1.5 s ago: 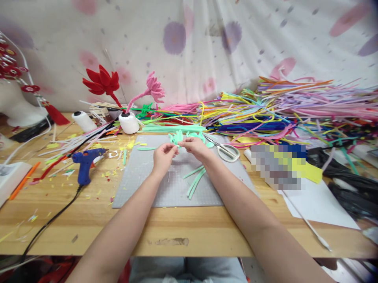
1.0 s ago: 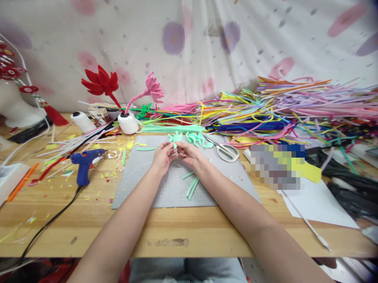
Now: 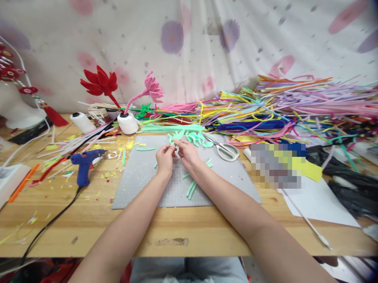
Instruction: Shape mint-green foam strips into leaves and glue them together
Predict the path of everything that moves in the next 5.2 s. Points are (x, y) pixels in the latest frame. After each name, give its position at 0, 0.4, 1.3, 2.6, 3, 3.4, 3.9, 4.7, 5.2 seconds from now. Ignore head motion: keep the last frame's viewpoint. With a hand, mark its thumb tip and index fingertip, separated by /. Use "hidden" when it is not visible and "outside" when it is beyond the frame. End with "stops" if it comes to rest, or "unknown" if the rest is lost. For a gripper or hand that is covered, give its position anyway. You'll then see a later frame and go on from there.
left hand: (176, 144)/(175, 147) (176, 144)/(175, 146) (179, 146)/(178, 149) (178, 147)/(177, 145) (182, 150)/(181, 149) (179, 151)/(179, 151) (182, 153)/(181, 155) (175, 150)/(177, 147) (176, 148)/(178, 146)
right hand: (174, 140)/(178, 144) (174, 139)/(179, 145) (176, 143)/(182, 146) (175, 143)/(183, 146) (177, 147)/(184, 148) (176, 146)/(183, 148) (176, 147)/(183, 149) (174, 143)/(181, 148) (174, 140)/(180, 147)

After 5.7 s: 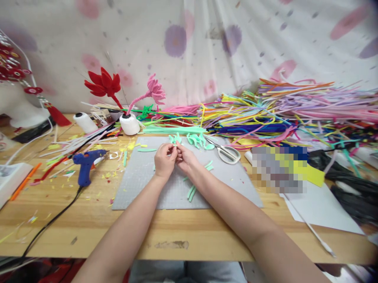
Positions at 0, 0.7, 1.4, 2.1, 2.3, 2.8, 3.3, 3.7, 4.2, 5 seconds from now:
mint-green pipe cleaner leaf: (175, 146) (173, 152) (173, 148) (172, 146) (172, 147) (169, 149) (168, 150) (170, 152) stops
left hand: (175, 148)/(176, 147) (174, 148)/(172, 149) (173, 148)/(171, 148) (172, 148)/(172, 144) (172, 148)/(172, 144) (171, 146)/(171, 143) (173, 146)/(170, 150) (174, 149)/(172, 153) (173, 149)/(170, 156) (176, 149)/(174, 150)
right hand: (175, 138)/(178, 148) (173, 157)/(175, 160) (175, 149)/(175, 151) (174, 149)/(173, 150) (173, 150)/(173, 151) (171, 151)/(171, 153) (170, 155)/(172, 160) (169, 158)/(171, 162) (171, 160)/(173, 163) (170, 158)/(171, 161)

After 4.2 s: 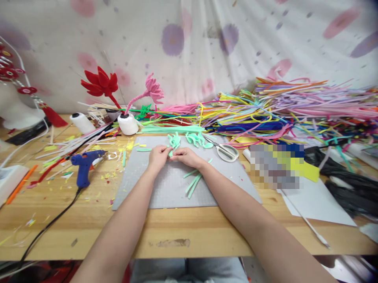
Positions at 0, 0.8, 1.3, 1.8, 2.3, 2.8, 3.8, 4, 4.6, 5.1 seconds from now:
left hand: (172, 148)/(170, 156) (176, 148)/(173, 149) (174, 146)/(173, 144) (172, 147)/(173, 146) (171, 148)/(173, 146) (171, 148)/(173, 144) (175, 145)/(176, 148) (173, 144)/(174, 145) (175, 144)/(176, 146) (178, 146)/(178, 148)
right hand: (171, 159)/(173, 162) (170, 158)/(171, 160) (170, 155)/(174, 159) (172, 150)/(173, 154) (174, 150)/(175, 152) (174, 151)/(175, 154) (171, 152)/(174, 156) (170, 152)/(171, 156) (172, 152)/(174, 155) (173, 153)/(174, 159)

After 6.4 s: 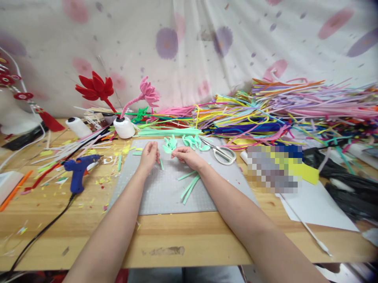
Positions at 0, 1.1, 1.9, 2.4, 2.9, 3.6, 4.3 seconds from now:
mint-green pipe cleaner leaf: (168, 149) (177, 147) (170, 149) (167, 149) (165, 151) (173, 143) (167, 143)
left hand: (159, 143)/(158, 149) (175, 148)/(175, 156) (169, 149)/(165, 155) (164, 147)/(162, 149) (169, 149)/(168, 152) (147, 150)/(148, 149) (166, 143)/(166, 140)
right hand: (172, 153)/(172, 158) (171, 146)/(177, 145) (171, 142)/(171, 147) (169, 153)/(169, 157) (166, 156)/(168, 158) (179, 145)/(178, 145) (176, 146)/(174, 146)

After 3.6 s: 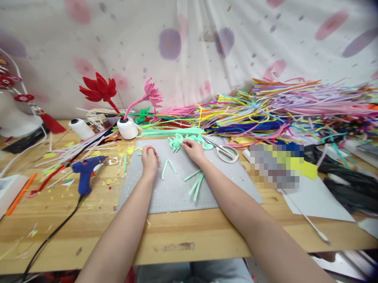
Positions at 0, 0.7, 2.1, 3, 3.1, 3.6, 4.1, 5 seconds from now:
bunch of short mint-green strips: (197, 182) (197, 182) (197, 182) (198, 184) (199, 185) (197, 167) (187, 168) (191, 168)
V-shaped mint-green strip: (168, 165) (168, 165) (168, 165) (163, 169) (158, 168) (147, 165) stops
left hand: (152, 150)/(153, 149) (170, 143)/(170, 140) unknown
right hand: (183, 144)/(182, 144) (180, 146)/(178, 145) (182, 149)/(179, 146) (202, 181)/(192, 172) (202, 183)/(196, 176) (200, 169)/(196, 166) (193, 166)/(191, 162) (169, 147)/(173, 142)

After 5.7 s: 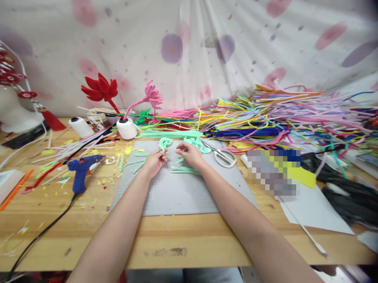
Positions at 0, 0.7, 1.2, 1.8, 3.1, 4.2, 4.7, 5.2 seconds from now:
curled mint-green pipe cleaner leaf: (180, 158) (179, 156) (174, 153) (177, 156) (173, 154) (173, 154) (171, 156) (169, 157)
left hand: (165, 151)/(168, 150) (171, 153)/(174, 151) (175, 155)/(174, 157) (178, 154)/(178, 161) (176, 159)/(179, 162) (174, 154)/(172, 155) (172, 151)/(171, 152) (169, 149)/(168, 150)
right hand: (176, 152)/(177, 150) (179, 146)/(180, 145) (177, 147)/(176, 144) (176, 149)/(176, 143) (174, 148)/(175, 154) (175, 149)/(177, 153) (172, 154)/(174, 152) (170, 156)/(173, 160)

